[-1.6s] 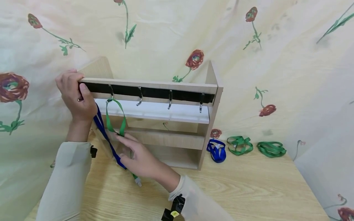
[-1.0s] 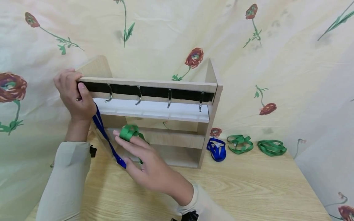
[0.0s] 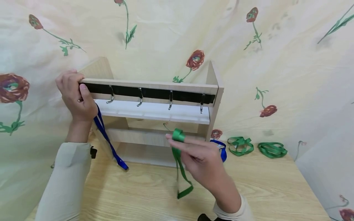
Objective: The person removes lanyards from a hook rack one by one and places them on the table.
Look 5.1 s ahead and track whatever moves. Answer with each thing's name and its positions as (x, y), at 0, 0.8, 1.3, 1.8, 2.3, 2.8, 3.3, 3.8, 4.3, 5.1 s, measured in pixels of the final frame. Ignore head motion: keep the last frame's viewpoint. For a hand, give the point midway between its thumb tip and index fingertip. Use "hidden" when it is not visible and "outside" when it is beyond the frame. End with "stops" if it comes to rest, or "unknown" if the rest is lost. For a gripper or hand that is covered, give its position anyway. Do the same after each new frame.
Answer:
green lanyard: (179, 157) (207, 162) (225, 155) (250, 154) (255, 152) (248, 152) (244, 157) (239, 163) (241, 163) (246, 163)
right hand: (180, 145) (209, 147) (228, 149) (254, 149) (259, 146) (261, 151) (254, 164) (248, 161) (251, 152) (244, 147)

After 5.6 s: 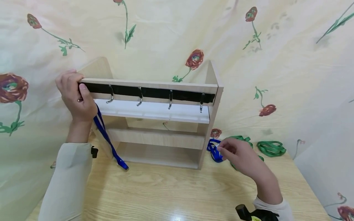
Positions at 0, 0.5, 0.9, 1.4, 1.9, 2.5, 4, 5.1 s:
blue lanyard: (107, 138) (107, 138) (107, 138) (107, 138) (107, 138) (98, 128) (95, 121) (134, 144)
left hand: (88, 80) (89, 80) (91, 81) (84, 77) (83, 74) (83, 75) stops
right hand: (224, 150) (199, 159) (175, 162) (153, 159) (126, 142) (95, 127) (94, 128) (138, 150)

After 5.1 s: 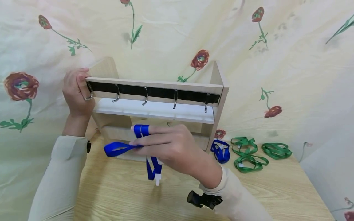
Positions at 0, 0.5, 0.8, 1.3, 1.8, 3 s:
blue lanyard: (141, 142) (157, 136) (174, 132) (187, 145) (221, 149) (295, 151)
right hand: (143, 149) (160, 140) (173, 135) (198, 136) (232, 135) (316, 131)

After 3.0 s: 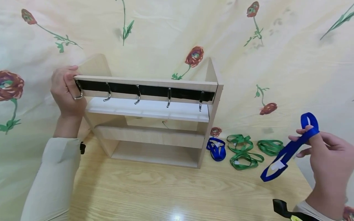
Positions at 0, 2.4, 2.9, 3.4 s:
blue lanyard: (290, 149) hidden hidden (282, 171)

